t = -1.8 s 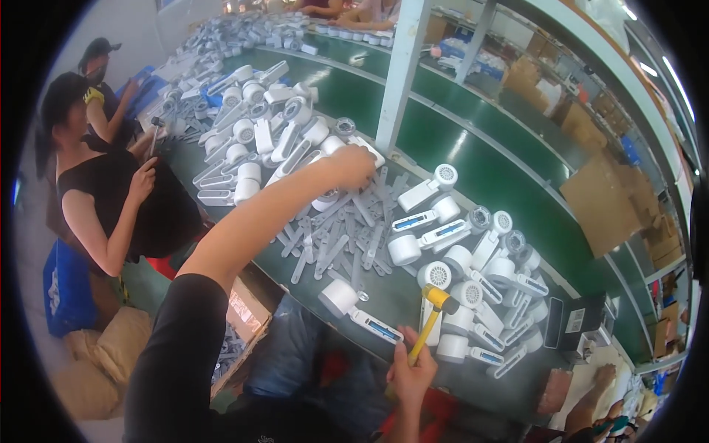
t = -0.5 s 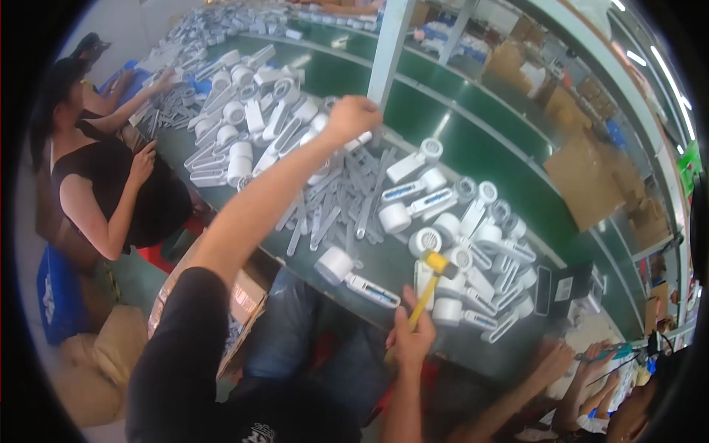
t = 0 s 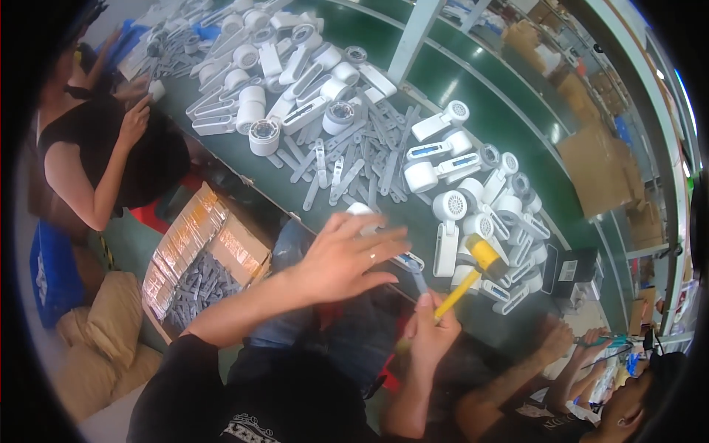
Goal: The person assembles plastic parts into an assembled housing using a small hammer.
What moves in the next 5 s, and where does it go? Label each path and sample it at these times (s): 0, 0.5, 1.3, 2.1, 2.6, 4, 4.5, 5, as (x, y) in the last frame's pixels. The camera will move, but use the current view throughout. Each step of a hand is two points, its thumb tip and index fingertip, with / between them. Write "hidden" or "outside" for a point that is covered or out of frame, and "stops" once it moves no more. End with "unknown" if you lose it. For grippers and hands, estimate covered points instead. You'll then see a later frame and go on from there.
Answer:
yellow hammer: (461, 290) (427, 245) (437, 250) (455, 302) (438, 256) (451, 315) (430, 295) (439, 269)
white plastic fan housing: (390, 248) (379, 244) (391, 260) (394, 256) (394, 256) (386, 256) (406, 234) (406, 235)
gray plastic cover strip: (420, 281) (391, 252) (396, 265) (405, 263) (405, 264) (403, 288) (386, 238) (388, 237)
left hand: (388, 273)/(398, 246) (378, 255)/(394, 219) (380, 260)/(391, 255) (382, 260)/(394, 260) (380, 258)/(393, 257) (389, 278)/(392, 274) (367, 262)/(381, 242) (365, 254)/(376, 242)
right hand: (423, 296)/(421, 287) (408, 265)/(408, 253) (411, 261)/(405, 263) (418, 318)/(441, 296) (403, 272)/(414, 265) (437, 343)/(446, 318) (424, 326)/(432, 301) (419, 303)/(434, 277)

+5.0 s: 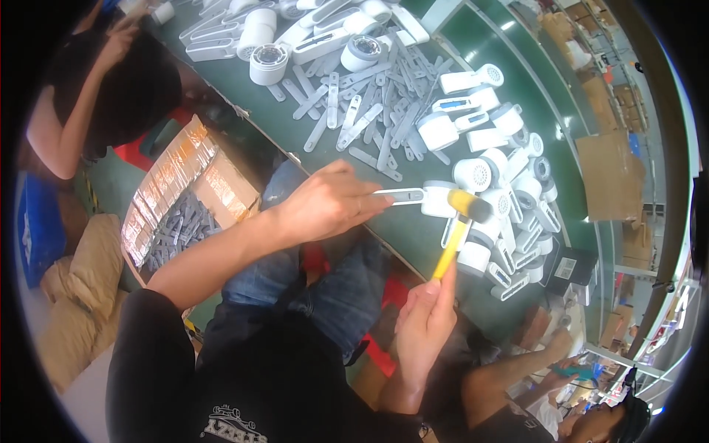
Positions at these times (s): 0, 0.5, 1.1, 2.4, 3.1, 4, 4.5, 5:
yellow hammer: (451, 244) (425, 251) (447, 214) (452, 224) (453, 238) (455, 231) (448, 227) (475, 272)
white plastic fan housing: (419, 198) (407, 198) (204, 59) hidden hidden hidden hidden hidden
white plastic fan housing: (455, 126) (455, 126) (455, 126) (445, 126) (391, 220) (389, 211) (387, 205) (396, 213)
gray plastic cover strip: (400, 197) (387, 198) (179, 89) hidden hidden hidden hidden hidden
gray plastic cover strip: hidden hidden hidden hidden hidden hidden (312, 59) (418, 256)
left hand: (371, 213)/(386, 201) (374, 210)/(377, 162) (177, 108)/(163, 90) (426, 140)/(438, 107) (358, 236)/(396, 191) (321, 108)/(314, 88) (316, 46)/(313, 39) (407, 248)/(427, 236)
right hand: (424, 278)/(443, 250) (400, 280)/(417, 247) (438, 237)/(444, 213) (435, 244)/(440, 217) (417, 249)/(432, 235) (416, 247)/(430, 239) (414, 247)/(428, 235) (433, 274)/(429, 258)

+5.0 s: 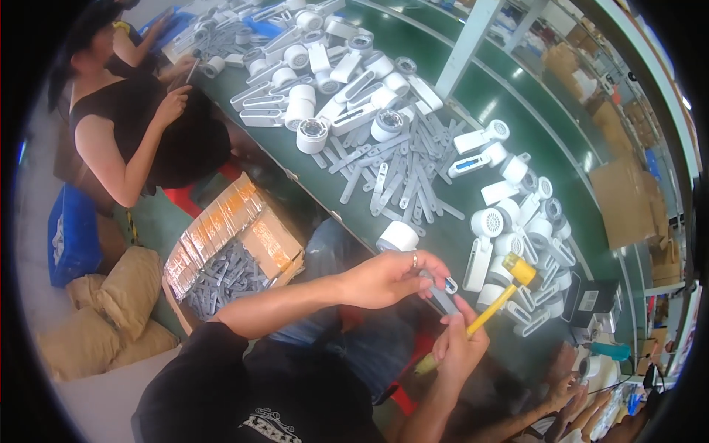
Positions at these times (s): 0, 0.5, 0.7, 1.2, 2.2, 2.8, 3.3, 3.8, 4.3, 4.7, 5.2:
yellow hammer: (492, 308) (472, 272) (471, 261) (473, 269) (456, 321) (481, 335) (448, 284) (434, 283) (480, 280) (467, 273) (471, 275)
white plastic fan housing: (419, 258) (418, 255) (425, 263) (427, 265) (432, 267) (446, 257) (439, 252) (438, 251) (361, 227) (219, 83) hidden
gray plastic cover strip: (440, 296) (431, 267) (435, 270) (436, 274) (440, 275) (418, 272) (423, 254) (412, 253) (343, 239) (215, 92) hidden
left hand: (428, 287)/(446, 276) (419, 267)/(434, 244) (416, 269)/(426, 256) (418, 273)/(438, 271) (423, 270)/(437, 272) (418, 275)/(434, 272) (398, 266)/(410, 256) (400, 265)/(410, 237) (322, 256)/(322, 240) (213, 99)/(206, 92) (341, 141)/(337, 133)
right hand: (454, 312)/(450, 299) (445, 284)/(445, 276) (446, 279)/(449, 270) (446, 276)/(439, 273) (448, 349)/(465, 325) (462, 358)/(478, 336) (438, 324)/(458, 299) (429, 330)/(448, 301) (466, 303)/(475, 278) (455, 293)/(461, 271) (458, 294)/(466, 271)

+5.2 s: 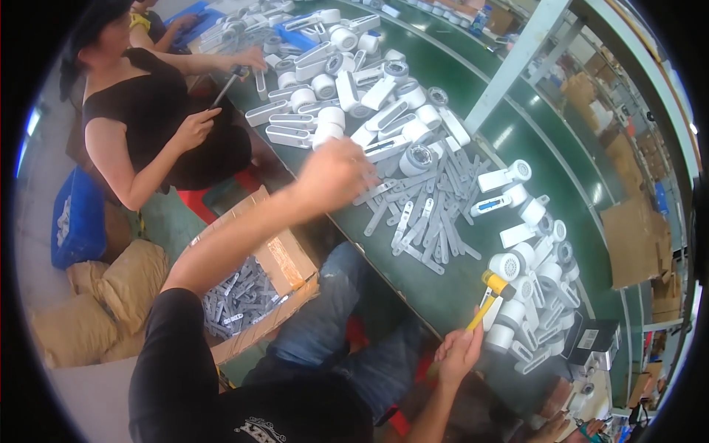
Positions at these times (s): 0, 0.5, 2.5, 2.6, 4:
yellow hammer: (481, 313) (480, 313) (506, 402) (507, 403) (461, 310)
white plastic fan housing: (500, 202) (500, 202) (459, 320) (460, 321) (439, 307)
gray plastic cover strip: hidden hidden (477, 379) (480, 380) (439, 314)
left hand: (370, 174)/(367, 165) (400, 175)/(394, 167) (456, 342)/(473, 321) (459, 342)/(477, 323) (428, 309)/(441, 306)
right hand: (468, 330)/(476, 309) (468, 330)/(474, 307) (482, 394)/(482, 384) (483, 395)/(482, 384) (451, 323)/(446, 315)

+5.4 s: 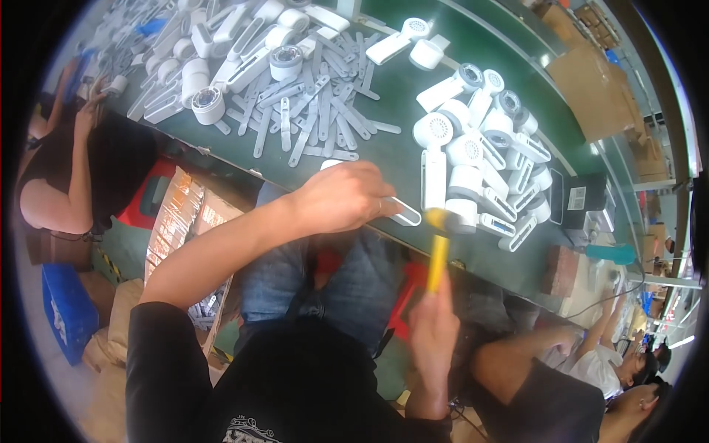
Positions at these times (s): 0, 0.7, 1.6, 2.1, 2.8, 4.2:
yellow hammer: (438, 260) (448, 254) (402, 218) (443, 196) (440, 192) (451, 204)
white plastic fan housing: (388, 204) (389, 173) (377, 176) (324, 159) hidden hidden
gray plastic cover strip: (403, 212) (375, 184) (356, 186) (300, 179) hidden hidden
left hand: (376, 213)/(392, 208) (362, 204)/(380, 193) (351, 204)/(353, 176) (290, 195)/(282, 176) (317, 26)/(322, 9) (286, 107)/(286, 90)
right hand: (425, 298)/(441, 262) (439, 284)/(446, 255) (398, 270)/(414, 229) (428, 229)/(436, 198) (426, 212)/(430, 187) (414, 217)/(424, 196)

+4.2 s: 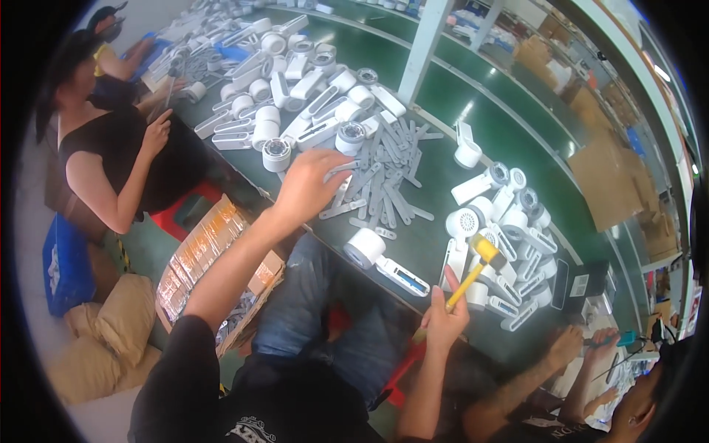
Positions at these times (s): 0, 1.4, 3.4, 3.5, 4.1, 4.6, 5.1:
yellow hammer: (465, 285) (499, 342) (453, 308) (449, 322) (450, 328) (465, 334) (443, 306)
white plastic fan housing: (384, 264) (382, 265) (399, 266) (401, 267) (400, 267) (407, 281) (414, 258)
gray plastic cover strip: (342, 168) (467, 320) (414, 279) (417, 279) (416, 280) (405, 321) (392, 258)
left hand: (346, 177)/(349, 163) (414, 305)/(438, 272) (395, 279)/(407, 275) (397, 278)/(408, 274) (401, 279)/(406, 274) (403, 304)/(409, 301) (372, 273)/(382, 259)
right hand: (432, 291)/(444, 275) (463, 339)/(461, 330) (443, 328)/(450, 307) (433, 345)/(445, 322) (426, 353)/(442, 326) (450, 358)/(460, 335) (425, 341)/(442, 313)

